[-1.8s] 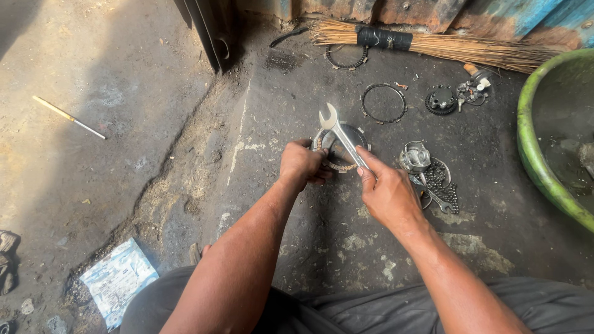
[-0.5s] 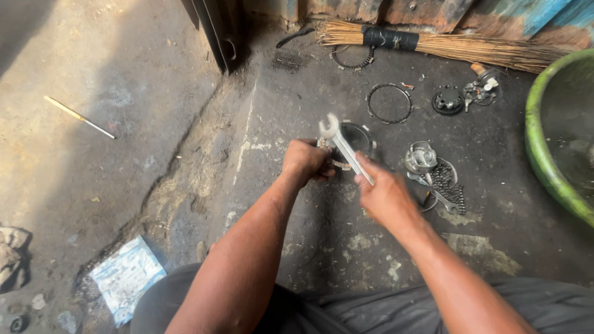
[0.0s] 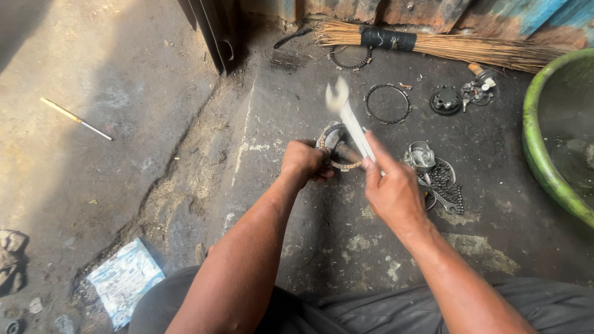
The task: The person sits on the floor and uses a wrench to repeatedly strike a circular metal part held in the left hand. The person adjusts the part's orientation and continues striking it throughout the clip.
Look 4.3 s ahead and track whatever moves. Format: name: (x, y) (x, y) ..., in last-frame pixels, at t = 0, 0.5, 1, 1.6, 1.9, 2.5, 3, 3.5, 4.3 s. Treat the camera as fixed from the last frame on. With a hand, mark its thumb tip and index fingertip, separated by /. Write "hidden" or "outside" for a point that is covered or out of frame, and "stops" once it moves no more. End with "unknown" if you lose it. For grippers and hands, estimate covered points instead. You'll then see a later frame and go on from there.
large silver open-end wrench: (354, 127) (347, 125) (351, 139) (344, 149) (349, 126) (356, 121) (345, 149) (350, 125) (347, 149)
right hand: (366, 163)/(371, 135) (361, 168)/(366, 138) (368, 170)/(367, 140) (358, 177)/(360, 150) (365, 161)/(365, 127) (366, 159)/(372, 130) (358, 176)/(357, 149) (360, 162)/(361, 133) (363, 176)/(358, 151)

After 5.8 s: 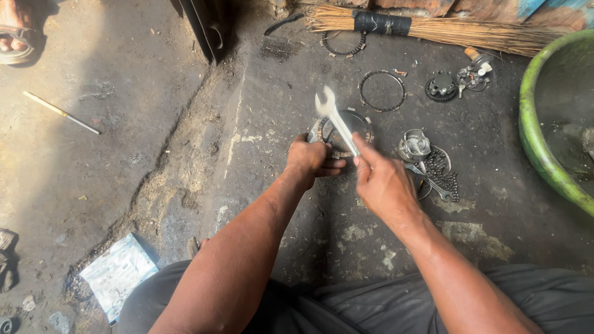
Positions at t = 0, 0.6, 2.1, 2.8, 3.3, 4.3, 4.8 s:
large silver open-end wrench: (341, 127) (350, 115) (355, 129) (350, 114) (336, 140) (360, 100) (351, 105)
right hand: (358, 165)/(360, 139) (363, 155)/(367, 122) (364, 161)/(365, 133) (357, 158)/(365, 122) (353, 172)/(349, 145) (366, 150)/(374, 116) (360, 147)/(369, 112)

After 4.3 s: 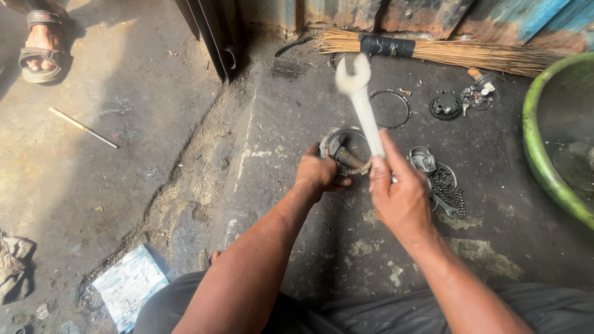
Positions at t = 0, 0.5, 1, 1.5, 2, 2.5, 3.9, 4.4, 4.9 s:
large silver open-end wrench: (367, 118) (357, 123) (355, 138) (354, 140) (362, 122) (345, 156) (346, 148) (354, 143) (360, 121)
right hand: (373, 166)/(380, 133) (366, 163)/(375, 130) (368, 172)/(370, 142) (371, 173)/(369, 146) (371, 164)/(377, 135) (357, 185)/(358, 158) (363, 181)/(357, 149) (370, 169)/(370, 141) (368, 161)/(375, 132)

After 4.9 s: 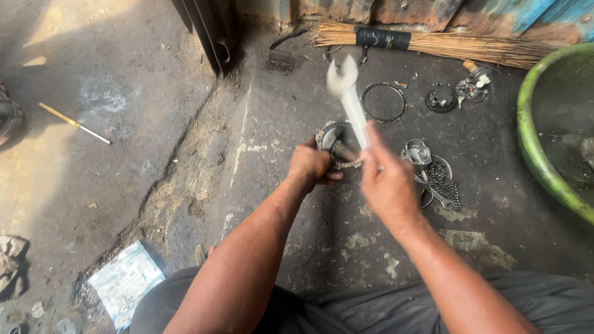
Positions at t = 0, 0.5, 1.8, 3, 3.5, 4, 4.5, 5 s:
large silver open-end wrench: (355, 114) (341, 145) (344, 131) (340, 142) (354, 118) (340, 150) (350, 133) (343, 150)
left hand: (327, 160)/(314, 137) (326, 160)/(324, 136) (325, 157)/(326, 139) (324, 155)/(319, 145) (322, 156)/(325, 148) (324, 154)/(324, 150) (324, 156)/(322, 156) (326, 163)/(307, 142)
right hand: (364, 154)/(371, 126) (354, 167)/(353, 147) (361, 166)/(359, 135) (360, 174)/(362, 147) (365, 161)/(369, 132) (358, 178)/(354, 154) (359, 157)/(361, 128) (362, 172)/(358, 153)

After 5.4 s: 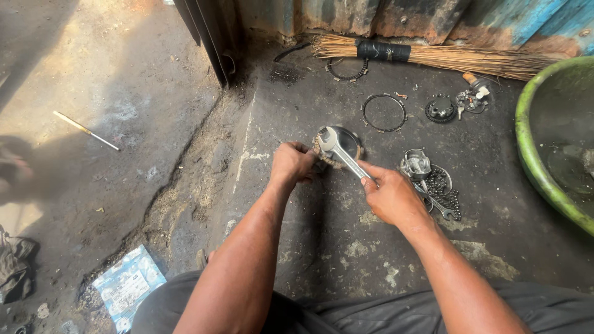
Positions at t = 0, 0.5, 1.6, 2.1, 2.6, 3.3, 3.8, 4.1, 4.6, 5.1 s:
large silver open-end wrench: (347, 159) (358, 145) (351, 146) (346, 160) (351, 132) (349, 136) (349, 131) (352, 128) (342, 158) (355, 132)
left hand: (314, 152)/(312, 156) (321, 162)/(314, 144) (326, 168)/(312, 151) (328, 165)/(324, 152) (329, 166)/(328, 156) (328, 163)/(326, 156) (326, 166)/(323, 154) (330, 165)/(332, 159) (328, 164)/(328, 156) (327, 165)/(321, 154)
right hand: (365, 181)/(360, 161) (374, 168)/(375, 146) (366, 179)/(368, 156) (364, 187)/(363, 166) (367, 169)/(370, 144) (362, 167)/(364, 139) (361, 165)/(366, 137) (367, 167)/(370, 143) (358, 183)/(356, 158) (369, 170)/(371, 144)

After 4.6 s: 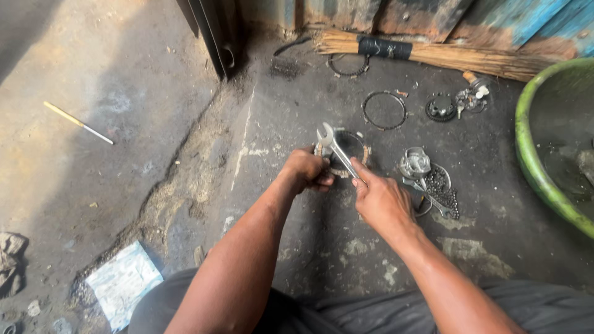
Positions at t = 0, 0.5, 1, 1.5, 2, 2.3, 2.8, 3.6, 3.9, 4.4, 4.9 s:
large silver open-end wrench: (341, 155) (354, 129) (340, 155) (350, 137) (341, 154) (342, 154) (352, 140) (348, 151) (355, 121) (371, 118) (352, 138)
left hand: (325, 161)/(325, 153) (325, 163)/(319, 151) (324, 161)/(324, 154) (327, 162)/(327, 155) (325, 163)/(327, 152) (324, 151)/(303, 143) (327, 158)/(304, 154) (328, 155)/(308, 156) (330, 157)/(309, 156) (330, 156)/(310, 157) (329, 155)/(316, 163)
right hand: (356, 181)/(355, 156) (367, 168)/(369, 142) (357, 181)/(356, 156) (361, 171)/(365, 147) (353, 178)/(352, 155) (355, 179)/(354, 158) (361, 168)/(365, 141) (359, 178)/(360, 154) (367, 155)/(371, 123) (378, 161)/(385, 132) (366, 173)/(365, 148)

